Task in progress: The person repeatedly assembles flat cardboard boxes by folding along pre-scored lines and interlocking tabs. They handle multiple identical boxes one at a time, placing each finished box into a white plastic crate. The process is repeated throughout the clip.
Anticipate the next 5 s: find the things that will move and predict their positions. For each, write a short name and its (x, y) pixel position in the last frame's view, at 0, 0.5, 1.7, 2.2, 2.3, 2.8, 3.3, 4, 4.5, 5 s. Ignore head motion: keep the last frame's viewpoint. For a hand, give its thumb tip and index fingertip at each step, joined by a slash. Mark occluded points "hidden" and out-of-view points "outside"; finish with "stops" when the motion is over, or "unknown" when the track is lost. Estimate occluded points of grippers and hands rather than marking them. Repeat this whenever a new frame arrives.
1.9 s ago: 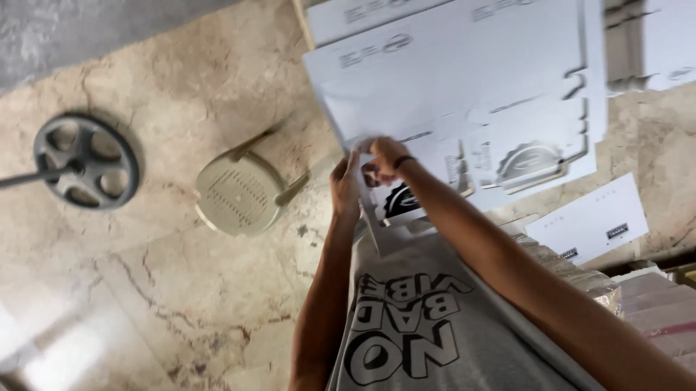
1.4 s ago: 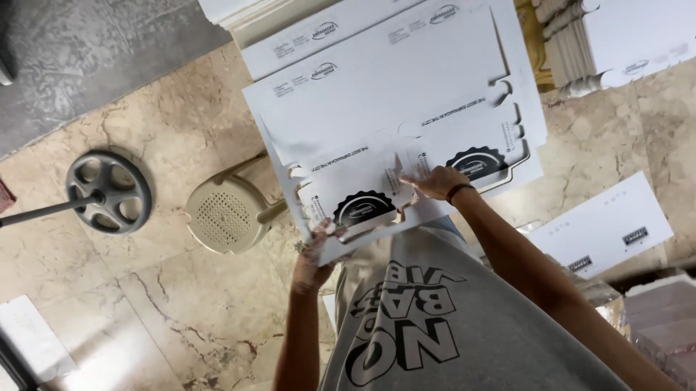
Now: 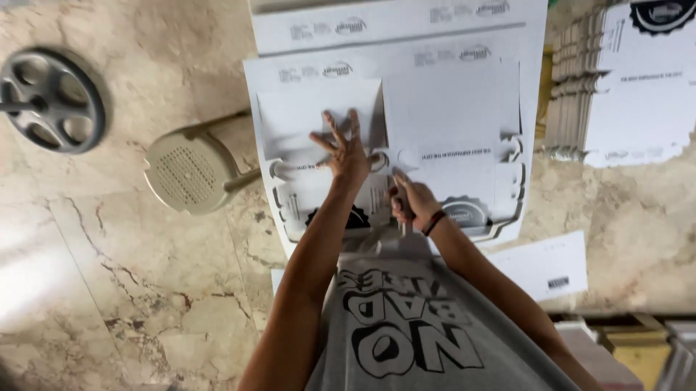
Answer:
white die-cut cardboard sheet frame: (389, 147) (393, 142) (391, 139) (386, 139) (389, 135) (391, 135) (389, 140) (390, 145) (385, 186) (412, 204)
left hand: (372, 160)/(350, 116) (390, 183)/(393, 190) (386, 157)/(400, 175) (389, 154)/(399, 167) (380, 161)/(393, 164) (391, 193)/(385, 186) (378, 249)/(370, 233) (385, 143)/(385, 115) (433, 117)/(424, 98) (435, 190)/(432, 181)
right hand: (396, 170)/(389, 194) (419, 182)/(421, 190) (396, 159)/(415, 181) (406, 174)/(414, 179) (404, 160)/(413, 181) (399, 159)/(420, 183) (437, 234)/(422, 254) (418, 219)/(403, 215) (394, 243)/(387, 237) (422, 270)/(409, 255)

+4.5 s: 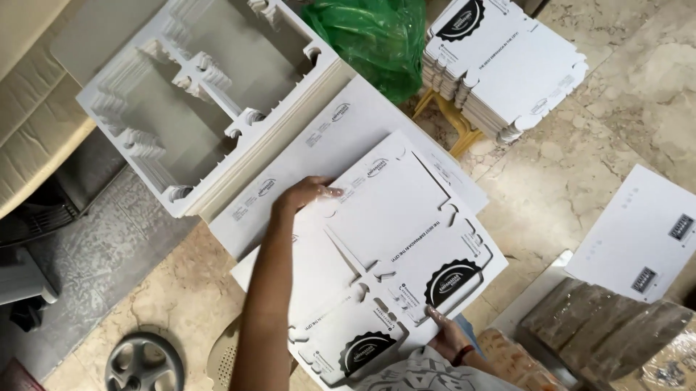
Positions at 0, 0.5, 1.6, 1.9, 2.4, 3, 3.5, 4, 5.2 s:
white die-cut cardboard sheet frame: (368, 266) (369, 268) (357, 254) (365, 240) (354, 224) (340, 219) (339, 223) (340, 216) (344, 206)
left hand: (342, 195)/(334, 186) (327, 250)/(326, 245) (412, 314)/(398, 300) (331, 354)/(325, 345) (323, 361)/(310, 351) (437, 212)/(396, 194) (454, 202)/(417, 171) (462, 210)/(432, 171) (458, 219)/(431, 175)
right hand: (427, 309)/(420, 308) (453, 319)/(437, 312) (298, 250)/(277, 209) (481, 216)/(502, 186) (487, 201)/(484, 196) (470, 208)/(470, 199) (479, 218)/(478, 209) (473, 210)/(481, 212) (468, 206)/(482, 211)

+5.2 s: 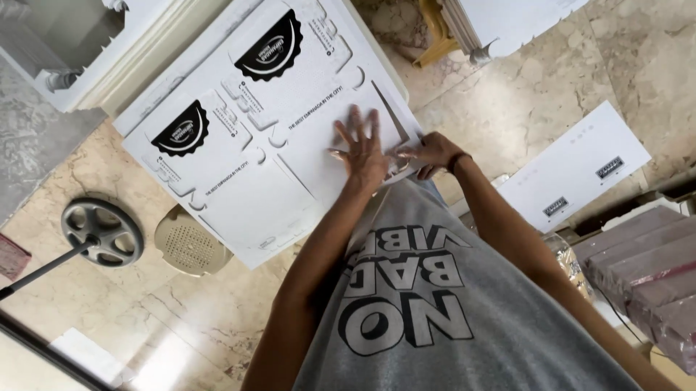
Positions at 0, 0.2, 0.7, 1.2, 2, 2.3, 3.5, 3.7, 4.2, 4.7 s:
white die-cut cardboard sheet frame: (270, 136) (270, 138) (275, 139) (283, 151) (281, 147) (282, 143) (283, 137) (280, 142) (276, 153) (260, 164)
flat printed box blank: hidden hidden hidden hidden hidden hidden hidden hidden (353, 125) (333, 116)
left hand: (388, 164)/(370, 113) (371, 170)/(357, 118) (349, 182)/(355, 140) (322, 186)/(347, 151) (316, 185)/(346, 153) (331, 188)/(348, 148) (348, 189)/(344, 163) (382, 210)/(379, 172) (370, 203)/(365, 195) (324, 214)/(329, 197)
right hand: (397, 155)/(414, 159) (390, 165)/(410, 179) (413, 163)/(422, 168) (333, 208)/(332, 229) (321, 210)/(332, 220) (327, 204)/(329, 195) (410, 167)/(400, 168) (407, 147)/(414, 146) (401, 161)/(390, 171) (390, 143)/(402, 134)

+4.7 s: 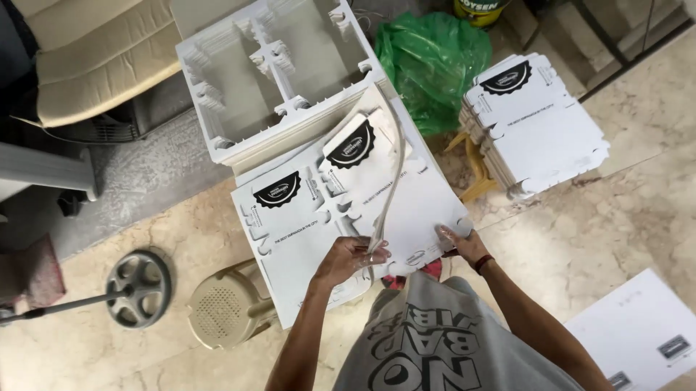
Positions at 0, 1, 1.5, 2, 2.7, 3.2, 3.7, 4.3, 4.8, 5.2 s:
white die-cut cardboard sheet frame: (332, 217) (328, 219) (333, 212) (339, 210) (339, 210) (339, 210) (344, 219) stops
flat printed box blank: (397, 195) (443, 217) (649, 182) (645, 47) (536, 116) (528, 131) stops
left hand: (379, 256)/(386, 245) (390, 260)/(392, 245) (463, 263)/(454, 230) (411, 284)/(400, 271) (410, 344)/(400, 344) (330, 331)/(313, 345) (291, 332)/(281, 328) (350, 272)/(315, 247) (352, 280)/(330, 246) (360, 289)/(352, 247)
right hand: (439, 224)/(449, 225) (504, 219)/(513, 216) outside outside (547, 172)/(536, 182) (509, 219)/(516, 237) (375, 278)/(370, 276) (379, 292)/(370, 286) (368, 287)/(373, 295) (364, 295)/(369, 303)

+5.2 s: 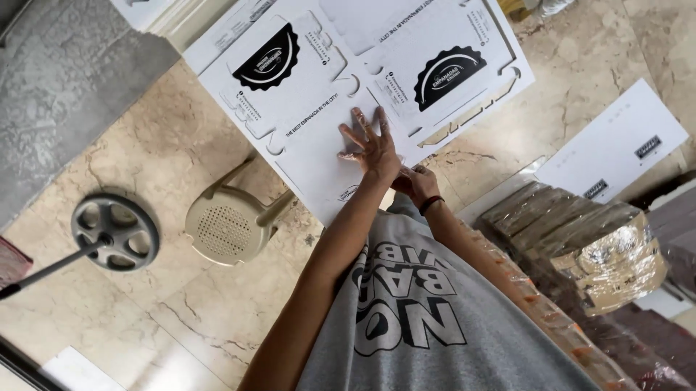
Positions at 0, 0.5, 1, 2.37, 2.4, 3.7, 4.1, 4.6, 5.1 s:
white die-cut cardboard sheet frame: (359, 85) (363, 83) (356, 79) (368, 104) (368, 105) (354, 59) (356, 63) (356, 63) (359, 75)
left hand: (395, 159)/(378, 111) (395, 161)/(376, 113) (388, 157)/(366, 112) (318, 191)/(360, 168) (318, 191)/(358, 166) (311, 179)/(275, 167) (294, 184)/(272, 163) (316, 189)/(280, 193) (317, 199)/(294, 205)
right hand: (399, 165)/(405, 173) (396, 170)/(404, 176) (404, 144)/(406, 144) (341, 210)/(351, 214) (340, 215)/(348, 215) (522, 70)/(545, 60) (495, 54)/(524, 24) (491, 1)/outside outside

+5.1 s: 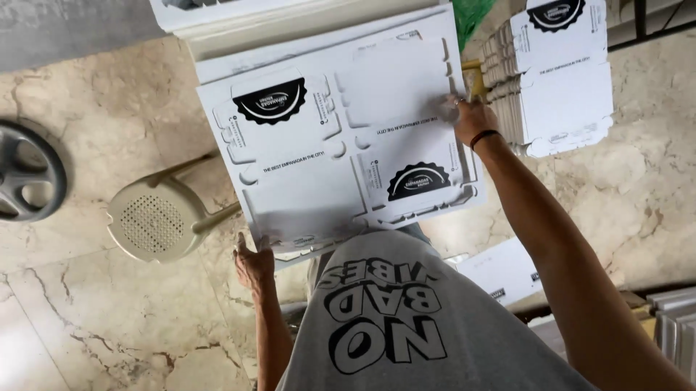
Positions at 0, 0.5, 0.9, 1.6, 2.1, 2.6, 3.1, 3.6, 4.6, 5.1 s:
white die-cut cardboard sheet frame: (346, 141) (351, 141) (354, 134) (358, 138) (368, 120) (377, 140) (376, 152) (376, 62) outside outside
left hand: (264, 234)/(239, 229) (247, 188)/(234, 160) (238, 177)/(236, 161) (217, 174)/(217, 146) (210, 159)/(209, 128) (245, 166)/(244, 144) (249, 183)/(247, 160) (177, 124)/(184, 72) outside outside
right hand: (461, 118)/(452, 102) (457, 113)/(454, 98) (464, 111)/(454, 88) (497, 98)/(493, 77) (525, 76)/(520, 47) (515, 105)/(509, 77) (504, 127)/(499, 80) outside outside outside

